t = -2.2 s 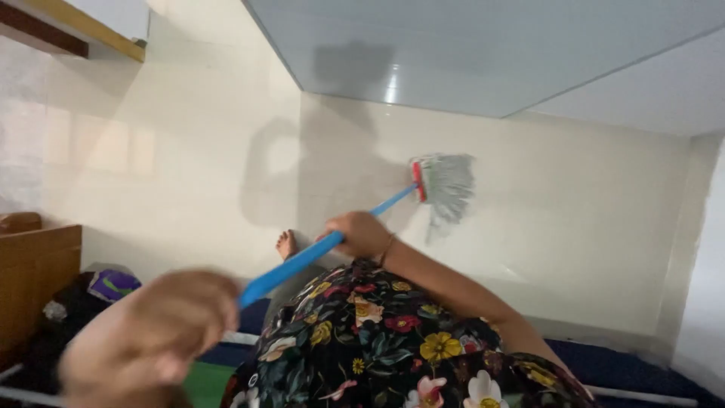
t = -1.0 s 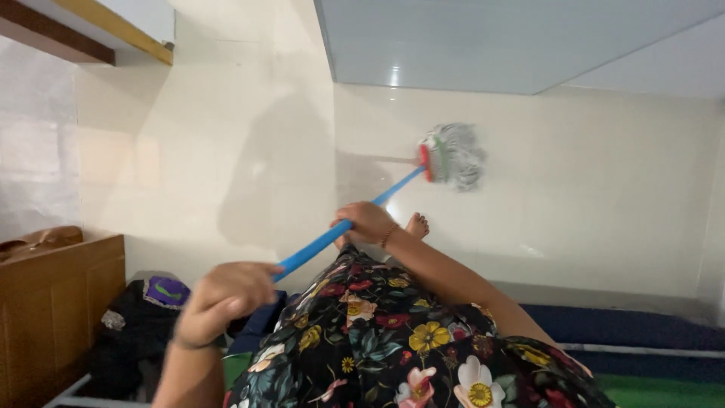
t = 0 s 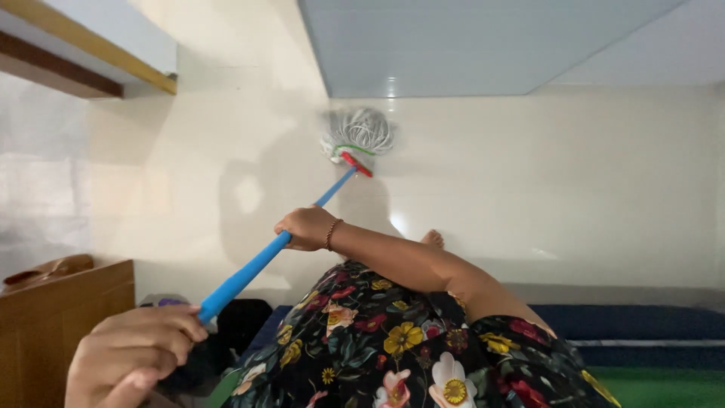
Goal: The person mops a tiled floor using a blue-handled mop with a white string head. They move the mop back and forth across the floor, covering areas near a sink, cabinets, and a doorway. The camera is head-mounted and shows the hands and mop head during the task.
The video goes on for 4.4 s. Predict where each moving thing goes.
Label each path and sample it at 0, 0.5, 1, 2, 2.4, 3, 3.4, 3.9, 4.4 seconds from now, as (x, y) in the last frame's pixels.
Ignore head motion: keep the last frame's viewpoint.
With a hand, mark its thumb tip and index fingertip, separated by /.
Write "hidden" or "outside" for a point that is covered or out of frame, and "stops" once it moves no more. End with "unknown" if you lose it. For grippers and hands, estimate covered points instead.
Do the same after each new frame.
blue-handled string mop: (324, 198) (514, 203) (549, 232) (561, 191) (450, 198) (441, 208) (495, 193) (538, 280) (579, 183)
left hand: (150, 368)/(164, 382) (427, 217)/(419, 240) (500, 267)/(458, 282) (501, 233)/(490, 242) (374, 293)/(343, 319) (367, 339)/(352, 347) (438, 266)/(412, 279) (507, 266)/(467, 279) (559, 263)/(528, 273)
right hand: (281, 243)/(293, 243) (451, 215)/(450, 205) (443, 238)/(451, 249) (497, 205)/(494, 200) (368, 217)/(378, 226) (386, 230)/(384, 234) (442, 204)/(440, 201) (465, 263)/(467, 270) (503, 191)/(508, 199)

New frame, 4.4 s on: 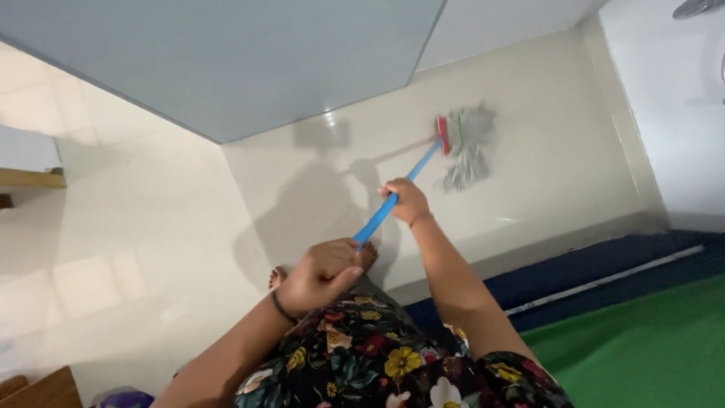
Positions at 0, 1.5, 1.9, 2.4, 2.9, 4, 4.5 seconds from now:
blue-handled string mop: (415, 171) (332, 187) (164, 276) (214, 249) (79, 298) (126, 312) (277, 257)
left hand: (365, 269)/(348, 285) (217, 273)/(208, 303) outside outside/(25, 394) outside outside outside
right hand: (378, 192)/(387, 198) (316, 219)/(320, 210) (164, 316)/(184, 307) (227, 254)/(249, 260) (139, 313)/(156, 302) (158, 345)/(167, 335) (252, 289)/(269, 286)

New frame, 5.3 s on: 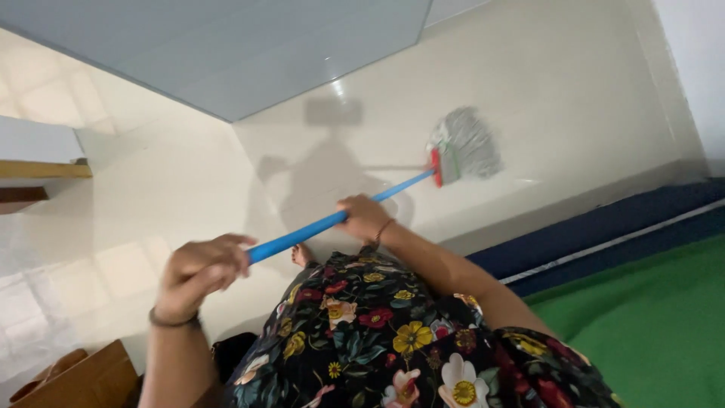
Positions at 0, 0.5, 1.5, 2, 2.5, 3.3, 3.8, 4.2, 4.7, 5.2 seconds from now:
blue-handled string mop: (381, 196) (470, 153) (478, 169) (249, 211) (235, 238) (405, 213) (180, 247) (155, 253) (196, 260) (105, 297)
left hand: (223, 269)/(215, 297) (378, 208)/(380, 219) (388, 233)/(369, 246) (20, 374)/(48, 385) outside (287, 244)/(291, 263) outside outside outside outside
right hand: (333, 225)/(342, 220) (430, 183)/(433, 173) (437, 186)/(442, 188) (240, 235)/(243, 238) (247, 266)/(255, 265) (391, 214)/(391, 213) (209, 257)/(213, 255) (196, 265)/(202, 258) (230, 269)/(238, 264) (166, 311)/(183, 298)

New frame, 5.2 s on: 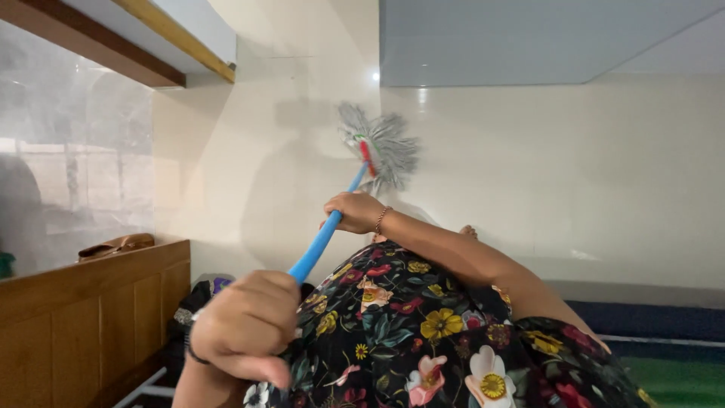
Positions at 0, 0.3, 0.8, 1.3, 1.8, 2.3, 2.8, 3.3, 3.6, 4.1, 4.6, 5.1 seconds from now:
blue-handled string mop: (352, 188) (443, 184) (457, 187) (515, 193) (664, 176) (715, 215) (703, 204) (586, 164) (621, 169) outside (676, 153) (535, 178)
left hand: (291, 379)/(263, 349) (330, 250)/(318, 262) (355, 226)/(334, 235) (430, 193)/(423, 197) (612, 131)/(589, 155) outside/(724, 207) outside/(669, 203) (603, 172)/(534, 165) (638, 195)/(565, 197) (713, 147)/(666, 168) (690, 145)/(633, 173) (595, 222)/(516, 236)
right hand: (323, 228)/(340, 223) (401, 205)/(413, 210) (380, 206)/(387, 203) (462, 193)/(476, 201) (576, 163)/(574, 171) (572, 192)/(582, 208) (575, 184)/(583, 200) (473, 172)/(486, 179) (502, 187)/(517, 193) (615, 160)/(614, 152) (555, 169)/(563, 168) (422, 208)/(427, 210)

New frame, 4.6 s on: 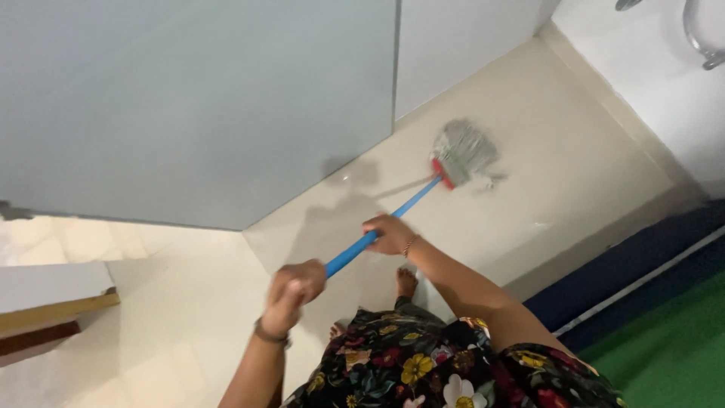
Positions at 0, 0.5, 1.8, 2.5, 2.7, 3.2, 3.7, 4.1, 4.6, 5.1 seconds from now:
blue-handled string mop: (399, 212) (267, 330) (390, 237) (211, 328) (255, 299) (410, 198) (383, 226) (250, 353) (265, 337) (426, 240)
left hand: (300, 280)/(302, 306) outside (248, 280)/(260, 312) outside outside (346, 285)/(326, 303) (276, 322)/(278, 347) outside outside (353, 365)/(321, 366)
right hand: (364, 247)/(369, 242) (237, 380)/(252, 371) (353, 258)/(355, 258) (224, 368)/(233, 362) (260, 339)/(275, 332) (390, 232)/(379, 229) (361, 257)/(356, 252) (241, 383)/(251, 381) (262, 381)/(282, 369) (388, 275)/(382, 271)

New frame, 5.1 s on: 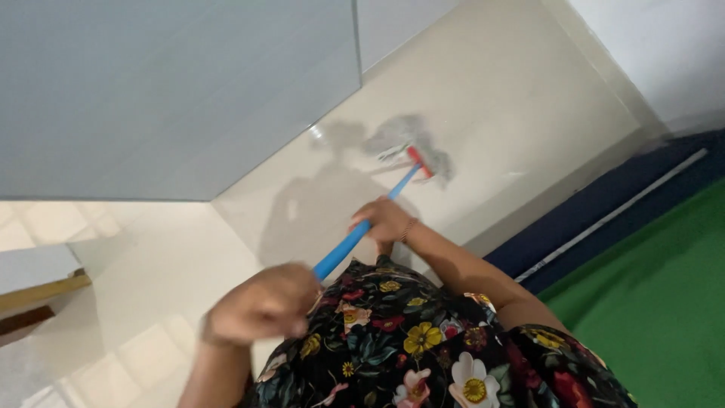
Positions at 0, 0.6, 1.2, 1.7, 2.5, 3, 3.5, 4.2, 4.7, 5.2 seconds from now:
blue-handled string mop: (391, 196) (394, 191) (197, 325) (290, 231) (443, 172) (257, 276) (260, 276) (441, 137) (420, 137) (470, 86)
left hand: (313, 328)/(281, 331) (309, 269)/(296, 284) outside outside (363, 241)/(334, 247) outside outside (356, 203)/(361, 204) (333, 225)/(324, 243) (417, 146)/(400, 165)
right hand: (359, 234)/(352, 230) (368, 215)/(361, 213) (220, 346)/(228, 344) (291, 271)/(303, 268) (407, 200)/(398, 194) (234, 308)/(254, 302) (250, 312)/(260, 311) (406, 176)/(403, 172) (368, 181)/(394, 187) (426, 128)/(439, 130)

